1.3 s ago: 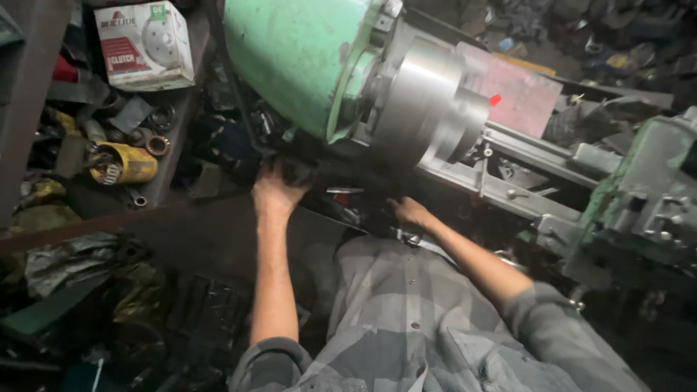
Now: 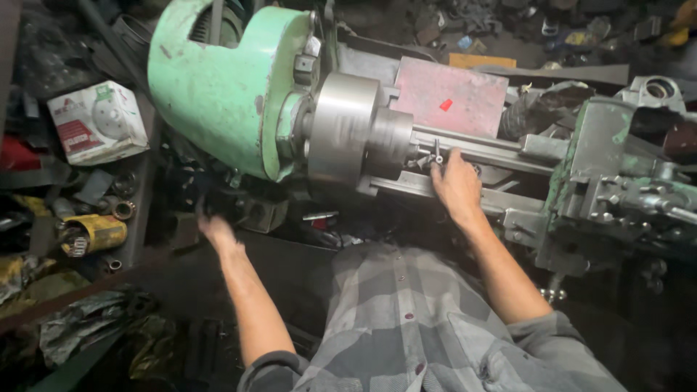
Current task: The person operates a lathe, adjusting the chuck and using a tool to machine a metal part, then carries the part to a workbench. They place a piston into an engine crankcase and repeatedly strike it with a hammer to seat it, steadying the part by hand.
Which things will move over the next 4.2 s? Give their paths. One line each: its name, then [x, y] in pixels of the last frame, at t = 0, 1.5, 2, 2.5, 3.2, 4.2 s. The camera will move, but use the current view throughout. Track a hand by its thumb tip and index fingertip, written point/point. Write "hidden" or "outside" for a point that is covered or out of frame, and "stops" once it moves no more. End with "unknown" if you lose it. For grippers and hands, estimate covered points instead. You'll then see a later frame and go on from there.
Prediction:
steel T-handle chuck key: [438, 159] [390, 144] [396, 145] [408, 153] [406, 139] [399, 231]
left hand: [216, 194]/[202, 180] [325, 186]/[312, 182] [399, 153]/[396, 141] [395, 160]/[394, 146] [426, 141]/[385, 145] [422, 238]/[399, 224]
right hand: [427, 157]/[448, 149] [412, 159]/[400, 138] [412, 159]/[399, 120] [456, 123]/[446, 122] [417, 151]/[415, 145] [472, 159]/[469, 165]

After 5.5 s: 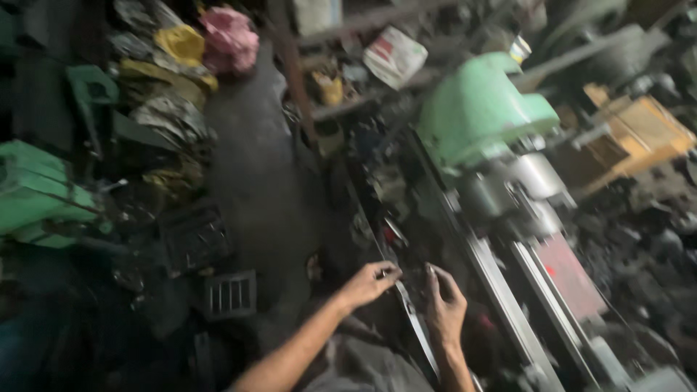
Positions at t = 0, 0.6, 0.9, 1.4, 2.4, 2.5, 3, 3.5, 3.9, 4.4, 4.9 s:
small metal valve guide: hidden hidden hidden [196, 87] outside outside outside outside outside hidden hidden
short round hollow metal piece: [442, 285] [285, 180] [245, 153] hidden hidden hidden outside outside outside hidden hidden
left hand: [400, 273]/[400, 277] [263, 182]/[258, 188] [240, 166]/[225, 172] [193, 98]/[180, 104] outside outside outside outside outside outside outside
right hand: [430, 276]/[427, 269] [290, 190]/[289, 187] [250, 169]/[250, 166] [196, 89]/[196, 89] outside outside outside outside outside outside outside

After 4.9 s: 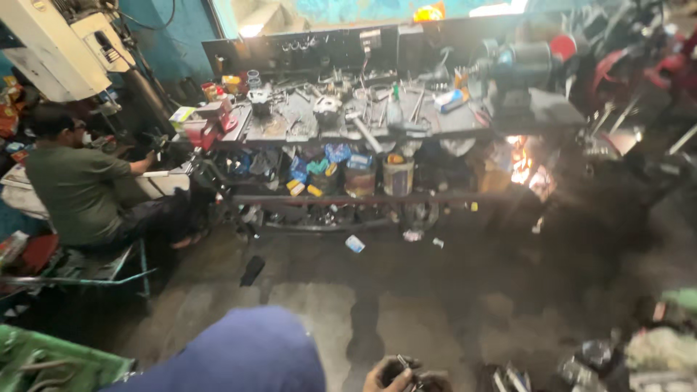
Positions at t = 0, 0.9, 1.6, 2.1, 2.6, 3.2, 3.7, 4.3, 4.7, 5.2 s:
small metal valve guide: hidden [350, 194] [320, 106] [294, 45] [304, 119] hidden hidden hidden hidden hidden
short round hollow metal piece: hidden [364, 199] [334, 115] [335, 106] [366, 109] [375, 103] stops
finned engine cylinder head with intake pipe: [327, 108] [327, 108] [327, 108] [327, 108] [327, 108] [332, 117] [316, 115] [315, 110] [317, 121] [322, 121]
left hand: [408, 368]/[409, 356] [340, 191]/[349, 193] [312, 97]/[320, 98] [300, 48]/[295, 44] [312, 113]/[308, 122] [319, 118]/[315, 121] [312, 116]/[306, 118] [308, 111]/[303, 113] [311, 122]/[304, 126] [315, 123]/[308, 128]
right hand: [410, 377]/[413, 361] [355, 199]/[353, 198] [329, 118]/[331, 104] [332, 108]/[329, 101] [359, 104]/[362, 101] [351, 121]/[352, 125] [334, 122]/[334, 129] [337, 124]/[340, 123] [326, 134]/[334, 135] [331, 132]/[339, 134]

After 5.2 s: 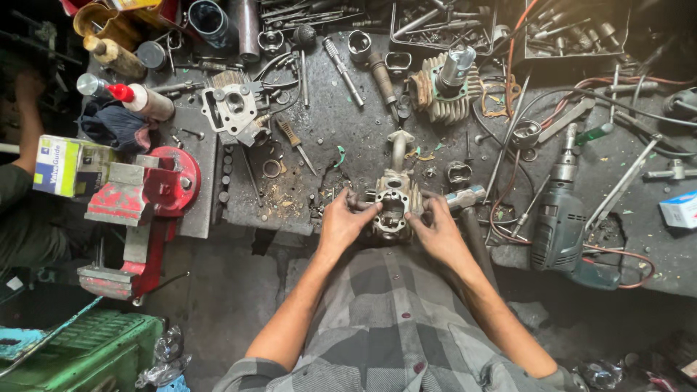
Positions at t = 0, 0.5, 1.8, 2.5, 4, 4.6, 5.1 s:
left hand: [379, 205]/[360, 204] [382, 211]/[362, 208] [381, 197]/[386, 191] [396, 197]/[394, 187] [383, 187]/[384, 173] [382, 180]/[387, 172] [373, 190]/[385, 185]
right hand: [408, 215]/[421, 213] [412, 224]/[425, 217] [402, 207]/[410, 187] [404, 204]/[417, 186] [439, 202]/[435, 199] [440, 207]/[436, 203] [395, 227]/[398, 211]

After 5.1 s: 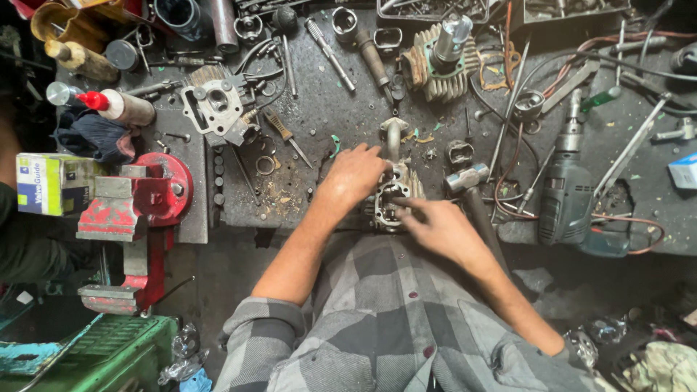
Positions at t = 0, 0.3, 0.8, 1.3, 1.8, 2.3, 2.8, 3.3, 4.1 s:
right hand: [400, 214]/[401, 197] [386, 219]/[393, 192] [379, 210]/[387, 184] [372, 211]/[374, 192] [374, 212]/[376, 188] [401, 228]/[387, 216] [406, 225]/[399, 214] [408, 226]/[400, 211] [390, 222]/[400, 198]

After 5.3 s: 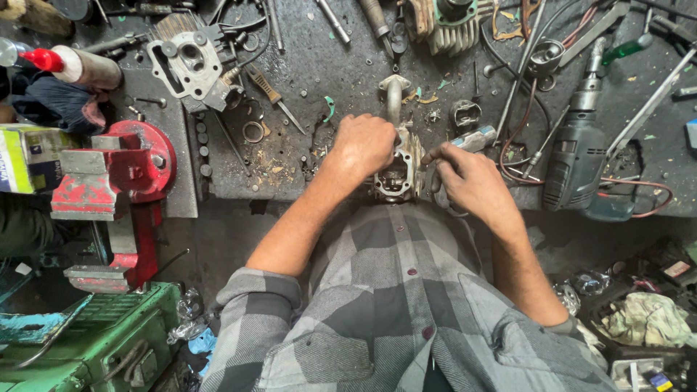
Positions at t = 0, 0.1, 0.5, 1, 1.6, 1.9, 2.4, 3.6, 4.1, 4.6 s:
left hand: [382, 145]/[379, 143] [381, 144]/[378, 141] [378, 151]/[386, 145] [379, 152]/[390, 139] [377, 153]/[387, 144] [392, 153]/[395, 130] [385, 161]/[407, 136] [390, 158]/[404, 124] [397, 174]/[409, 144] outside
right hand: [441, 165]/[431, 155] [440, 164]/[431, 154] [446, 166]/[435, 156] [447, 165]/[436, 154] [434, 167]/[429, 156] [431, 162]/[431, 148] [435, 166]/[432, 150] [422, 175]/[430, 165] [421, 188]/[430, 179] [429, 195]/[435, 183]

